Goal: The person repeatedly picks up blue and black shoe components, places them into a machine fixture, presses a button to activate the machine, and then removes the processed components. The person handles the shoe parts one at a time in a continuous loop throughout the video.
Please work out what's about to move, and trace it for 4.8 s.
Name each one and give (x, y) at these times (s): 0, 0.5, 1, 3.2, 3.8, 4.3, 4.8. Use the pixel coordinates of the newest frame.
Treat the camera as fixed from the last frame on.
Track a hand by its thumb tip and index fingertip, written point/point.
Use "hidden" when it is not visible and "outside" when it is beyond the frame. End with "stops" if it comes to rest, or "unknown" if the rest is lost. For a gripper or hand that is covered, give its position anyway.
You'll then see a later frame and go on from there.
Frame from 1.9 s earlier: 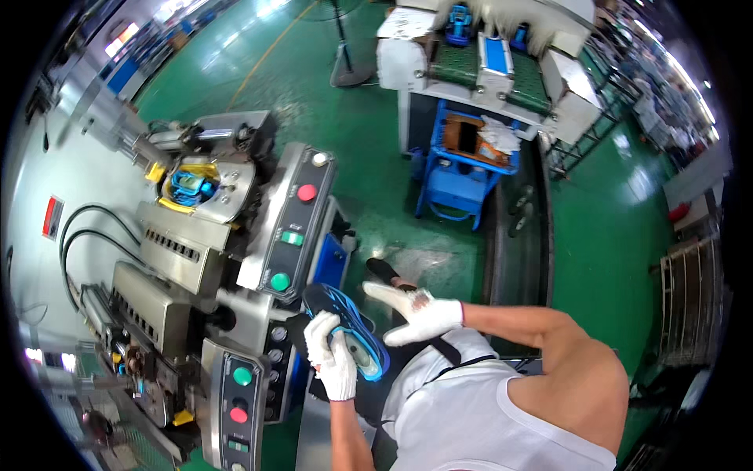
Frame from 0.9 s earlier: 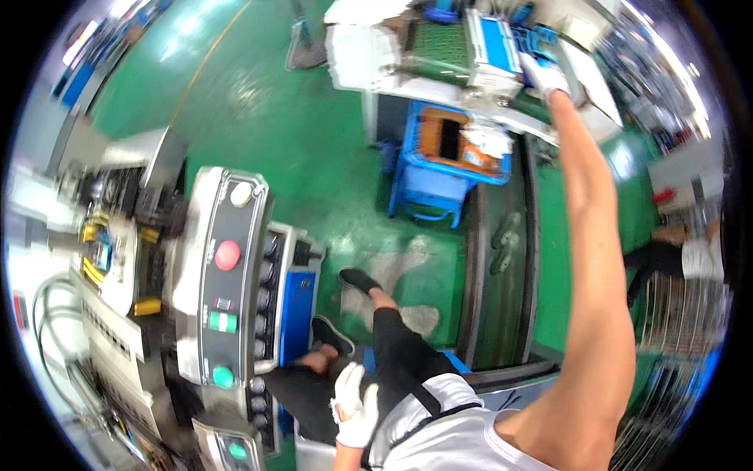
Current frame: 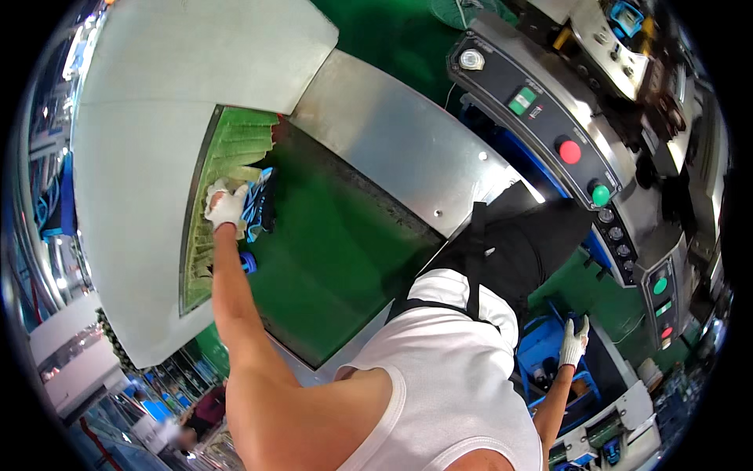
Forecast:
blue and black sneaker: (256, 203) (275, 210) (359, 210) (621, 252) (634, 13) (615, 22) (662, 48)
blue and black sneaker: hidden hidden hidden hidden (368, 115) (391, 92) (508, 203)
left hand: (246, 194)/(227, 193) (292, 197)/(270, 197) (327, 192)/(326, 190) outside (363, 163)/(351, 135) (363, 146)/(352, 119) (384, 144)/(382, 129)
right hand: (572, 320)/(587, 313) (588, 301)/(602, 290) (478, 241)/(493, 196) (585, 313)/(602, 290) (643, 3)/(642, 9) outside/(615, 7) (556, 176)/(596, 156)

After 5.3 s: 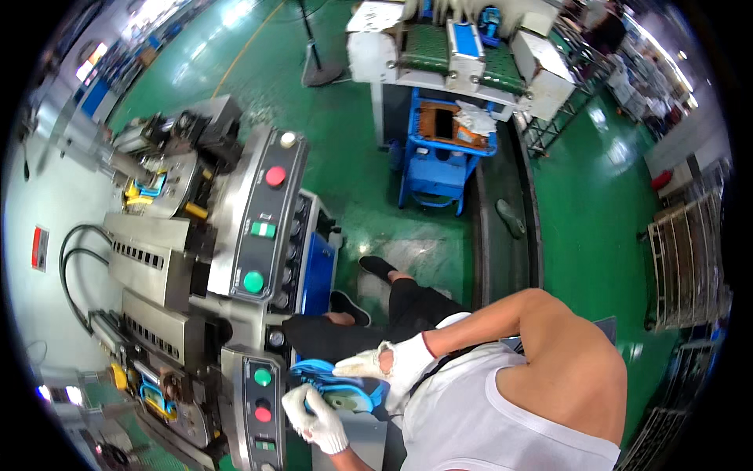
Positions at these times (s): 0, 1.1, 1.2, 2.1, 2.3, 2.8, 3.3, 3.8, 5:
blue and black sneaker: (339, 386) (433, 17) (417, 20) hidden hidden hidden (429, 15) stops
blue and black sneaker: (147, 186) (147, 186) (147, 186) (147, 186) (147, 186) (147, 186) (147, 186) (147, 186) (173, 251)
blue and black sneaker: hidden hidden hidden (523, 469) (520, 468) (488, 470) (391, 468) (362, 324) (308, 177)
left hand: (312, 392)/(311, 392) (362, 347)/(344, 334) (357, 355)/(341, 345) outside outside outside outside (260, 291)/(225, 270) (178, 283)/(167, 270)
right hand: (391, 403)/(337, 368) (423, 39)/(434, 32) (419, 50)/(424, 40) (311, 284)/(288, 274) (305, 288)/(284, 281) (327, 318)/(302, 315) (381, 445)/(349, 446) (377, 311)/(360, 285) (337, 181)/(337, 169)

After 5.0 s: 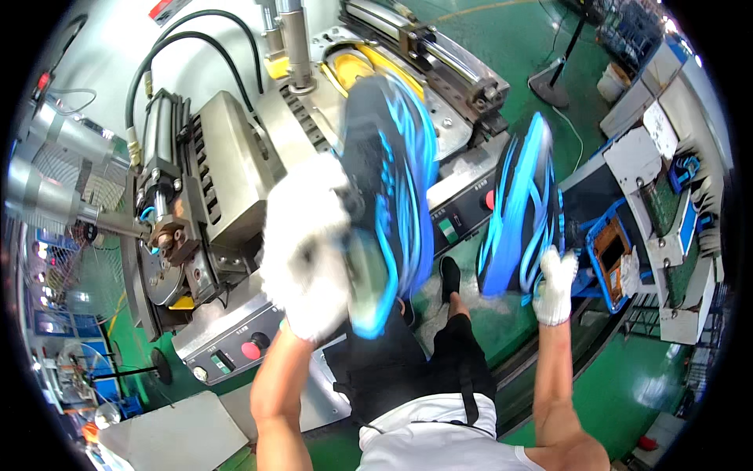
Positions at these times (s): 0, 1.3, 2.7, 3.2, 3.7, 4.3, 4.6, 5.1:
blue and black sneaker: (149, 220) (149, 220) (149, 220) (149, 220) (149, 220) (149, 220) (189, 234) (153, 248)
blue and black sneaker: (386, 200) (378, 368) hidden hidden hidden hidden hidden hidden
blue and black sneaker: (521, 212) (350, 56) stops
blue and black sneaker: outside outside outside outside outside (326, 391) (393, 353) (364, 350)
left hand: (342, 223)/(346, 201) (376, 376)/(389, 368) (377, 387)/(376, 379) (306, 467)/(298, 468) outside (250, 381)/(233, 349) (196, 229)/(169, 216) (142, 245)/(124, 235)
right hand: (541, 247)/(547, 232) (378, 277)/(387, 228) (673, 262)/(682, 263) (511, 296)/(521, 272) (474, 292)/(477, 264) (346, 374)/(332, 364) (415, 365)/(402, 322) (412, 388)/(405, 322)

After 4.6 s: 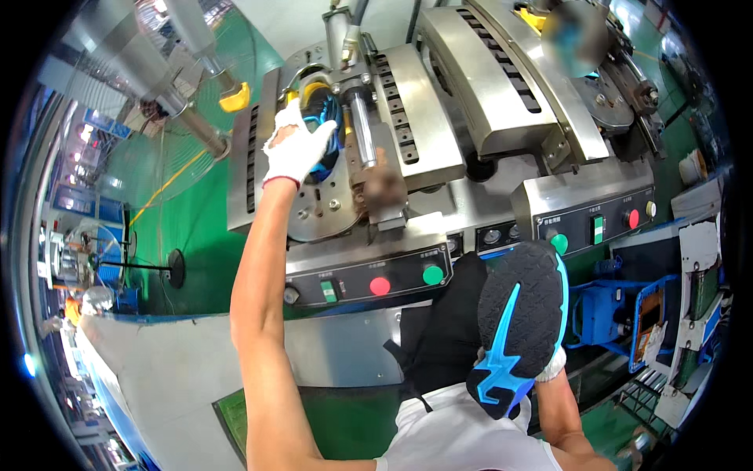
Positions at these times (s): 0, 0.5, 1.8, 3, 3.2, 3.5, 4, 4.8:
blue and black sneaker: (321, 132) (275, 129) (288, 364) (653, 376) (700, 338) (715, 284) hidden hidden
blue and black sneaker: (520, 327) (499, 317) (286, 92) stops
left hand: (328, 130)/(295, 105) (260, 120)/(234, 103) (310, 367)/(286, 362) (600, 386)/(640, 363) (582, 386)/(612, 365) (528, 362)/(541, 339) (409, 356)/(404, 345) outside
right hand: (526, 345)/(516, 302) (525, 366)/(524, 303) (279, 165)/(300, 126) (612, 390)/(626, 365) (679, 342)/(678, 339) (699, 283)/(709, 285) (638, 286)/(647, 283) (569, 260)/(571, 235)

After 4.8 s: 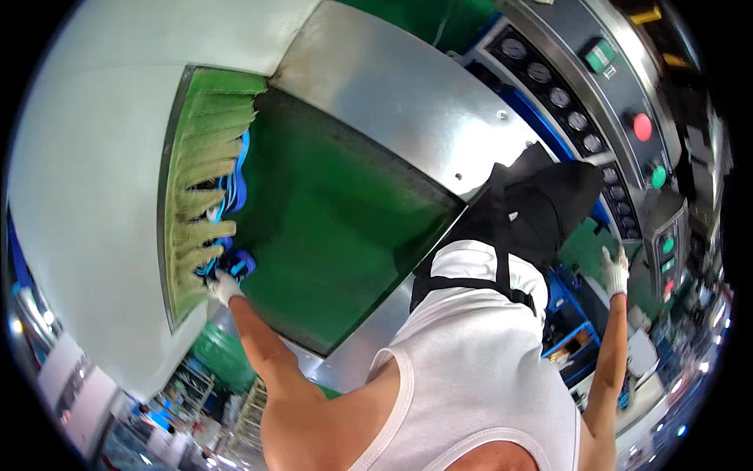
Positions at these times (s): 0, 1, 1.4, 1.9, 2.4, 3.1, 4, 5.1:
blue and black sneaker: (719, 198) (719, 198) (719, 198) (698, 183) (721, 215) (600, 223) (597, 239) (545, 415)
blue and black sneaker: (229, 266) (516, 219) (652, 335) (611, 308) (626, 302) (707, 193) hidden hidden
left hand: (211, 271)/(202, 281) (412, 189)/(409, 179) (638, 311)/(665, 310) (707, 187)/(713, 164) unknown
right hand: (602, 249)/(615, 238) (475, 229)/(496, 180) (597, 296)/(601, 280) (574, 318)/(564, 307) (589, 311)/(586, 308) (705, 183)/(703, 191) (623, 215)/(650, 218) (555, 410)/(545, 415)

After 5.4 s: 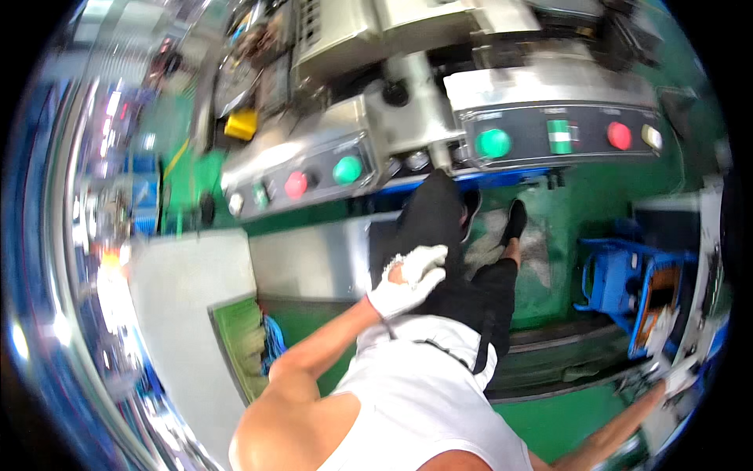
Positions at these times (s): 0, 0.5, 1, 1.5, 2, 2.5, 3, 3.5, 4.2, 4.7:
blue and black sneaker: (247, 32) (247, 32) (247, 32) (247, 32) (290, 65) (212, 96) (274, 270) (279, 262) (288, 260) (288, 266)
blue and black sneaker: (272, 341) (266, 337) (283, 331) (281, 265) (498, 243) (414, 187) (217, 87) (298, 49) (298, 50) (280, 51)
left hand: (438, 274)/(440, 254) (278, 322)/(269, 317) (302, 331)/(289, 332) (288, 254)/(280, 201) (298, 48)/(272, 46) (191, 101)/(177, 94) (288, 277)/(276, 270) (301, 281)/(293, 273) (300, 270)/(290, 265) (294, 273)/(289, 264)

